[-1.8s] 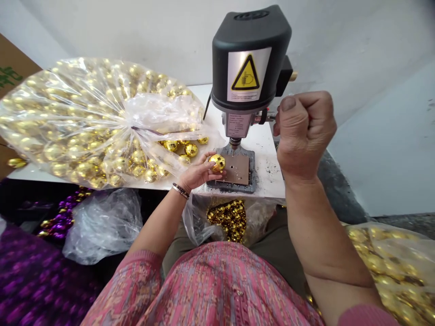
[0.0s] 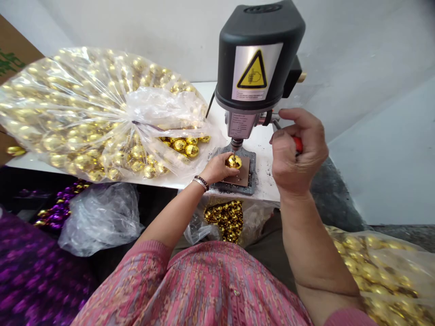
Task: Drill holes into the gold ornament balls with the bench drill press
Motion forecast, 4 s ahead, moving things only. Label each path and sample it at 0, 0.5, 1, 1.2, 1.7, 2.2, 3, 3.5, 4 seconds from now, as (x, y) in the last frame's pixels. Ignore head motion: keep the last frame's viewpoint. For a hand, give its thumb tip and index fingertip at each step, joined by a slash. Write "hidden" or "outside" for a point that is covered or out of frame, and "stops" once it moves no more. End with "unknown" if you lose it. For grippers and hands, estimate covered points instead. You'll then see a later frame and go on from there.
drill press feed lever with red grip: (287, 135) (280, 141) (286, 116) (286, 113) (285, 116) (283, 118) (286, 116) (286, 107) (285, 100)
gold ornament ball: (235, 163) (235, 163) (235, 165) (232, 173) (228, 215) hidden hidden hidden hidden
gold ornament ball: (192, 150) (192, 150) (192, 150) (192, 150) (192, 150) (195, 148) (221, 161) (226, 161) (233, 162)
left hand: (237, 172)/(237, 161) (237, 172)/(237, 162) (236, 175)/(237, 158) (234, 184)/(235, 164) (224, 191)/(226, 172) (197, 154)/(193, 149) (225, 168)/(221, 154) (229, 167)/(227, 155) (235, 171)/(237, 160)
right hand: (278, 133)/(271, 117) (279, 141)/(269, 133) (296, 88)/(282, 87) (300, 70)/(287, 83) (305, 75)/(294, 90) (303, 80)/(288, 95) (294, 74)/(294, 100) unknown

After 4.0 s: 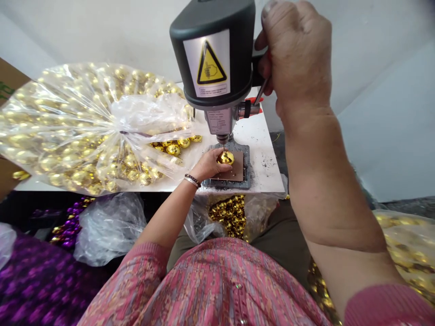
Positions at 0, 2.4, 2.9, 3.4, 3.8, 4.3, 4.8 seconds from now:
drill press feed lever with red grip: (262, 88) (257, 110) (259, 108) (260, 105) (259, 106) (263, 124) (262, 133)
gold ornament ball: (184, 142) (187, 149) (210, 158) (223, 158) (226, 159) stops
left hand: (230, 167)/(231, 155) (190, 156)/(186, 147) (214, 160)/(214, 149) (225, 164)/(224, 151) (227, 168)/(229, 153) (230, 169)/(231, 151) (230, 169)/(232, 156)
right hand: outside/(271, 33) (268, 85)/(259, 97) unknown

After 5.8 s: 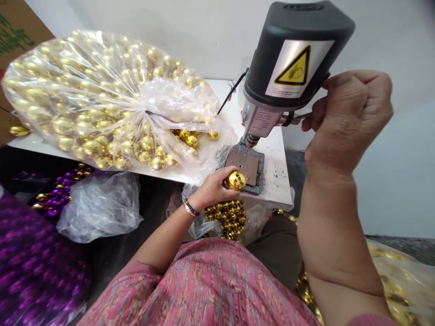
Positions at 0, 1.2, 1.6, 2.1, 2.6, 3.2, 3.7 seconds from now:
drill press feed lever with red grip: (309, 115) (303, 118) (307, 119) (313, 118) (315, 119) (310, 120) (301, 132)
gold ornament ball: (192, 141) hidden (223, 153) (236, 157) (241, 162) stops
left hand: (236, 192)/(240, 172) (207, 146)/(202, 138) (229, 149)/(227, 141) (243, 163)/(237, 149) (241, 170)/(241, 152) (246, 168)/(246, 159) (246, 168)/(246, 159)
right hand: (331, 81)/(317, 88) (322, 98)/(307, 108) (322, 95)/(307, 108) (312, 97)/(301, 108) (316, 98)/(300, 109) (321, 106)/(301, 116) (309, 129)/(285, 132)

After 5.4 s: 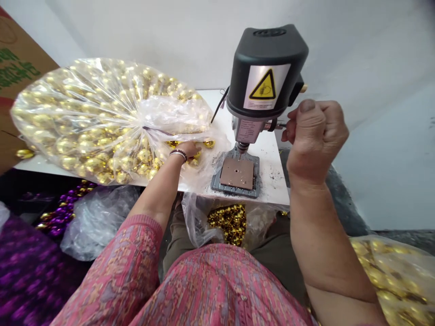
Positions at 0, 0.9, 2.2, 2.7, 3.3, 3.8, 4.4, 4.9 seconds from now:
drill press feed lever with red grip: (286, 126) (290, 124) (285, 135) (283, 139) (287, 124) (287, 126) (287, 128) (289, 121)
gold ornament ball: hidden (233, 163) (239, 167) (240, 167) (238, 187) hidden hidden hidden
gold ornament ball: (194, 160) (194, 160) (194, 160) (194, 160) (194, 160) (192, 163) (207, 167) (228, 160)
left hand: (204, 149)/(200, 149) (237, 169)/(232, 159) (239, 176)/(238, 159) (240, 176)/(240, 161) (225, 174)/(226, 166) (196, 165)/(191, 160) (209, 171)/(210, 160) (231, 160)/(226, 155)
right hand: (308, 103)/(290, 121) (306, 79)/(294, 110) (294, 134)/(279, 138) (284, 147)/(274, 148) (309, 89)/(299, 113) unknown

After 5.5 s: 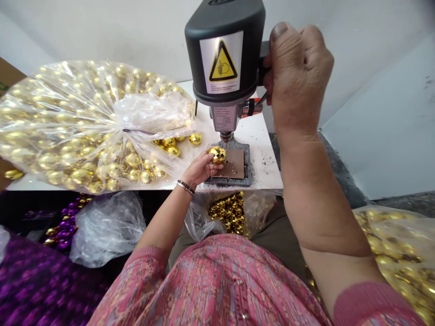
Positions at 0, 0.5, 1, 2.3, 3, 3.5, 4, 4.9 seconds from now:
drill press feed lever with red grip: (264, 95) (264, 92) (265, 89) (259, 124) (263, 105) (261, 105) (270, 83) (268, 88)
gold ornament ball: (217, 156) (222, 154) (229, 156) (226, 158) (231, 185) hidden hidden hidden
gold ornament ball: (173, 151) (173, 151) (173, 151) (173, 151) (173, 151) (191, 152) (213, 154) (227, 158)
left hand: (218, 151)/(216, 147) (226, 155)/(223, 149) (231, 163)/(228, 149) (232, 164)/(231, 154) (224, 168)/(221, 156) (204, 141)/(200, 139) (219, 154)/(216, 151) (231, 167)/(226, 150)

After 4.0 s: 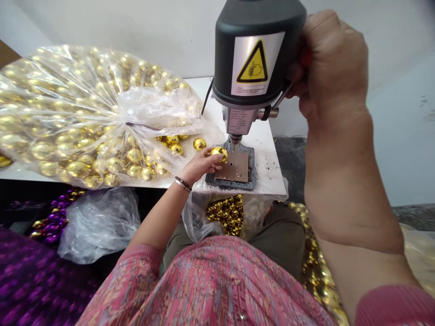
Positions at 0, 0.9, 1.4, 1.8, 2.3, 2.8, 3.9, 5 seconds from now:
drill press feed lever with red grip: (289, 89) (286, 94) (289, 115) (285, 129) (281, 136) hidden (281, 109) (283, 94)
gold ornament ball: (219, 155) (232, 160) (233, 160) (233, 160) (234, 160) (232, 162) hidden hidden
gold ornament ball: (199, 144) (199, 144) (199, 144) (199, 144) (199, 144) (199, 144) (199, 144) (231, 159)
left hand: (224, 156)/(221, 152) (234, 169)/(230, 151) (235, 170)/(232, 151) (236, 169)/(232, 152) (236, 169)/(232, 152) (235, 173)/(233, 155) (203, 142)/(199, 137) (234, 166)/(230, 152)
right hand: (293, 21)/(303, 43) (308, 12)/(301, 39) (278, 103)/(272, 109) (276, 125)/(266, 124) (272, 136)/(267, 127) unknown

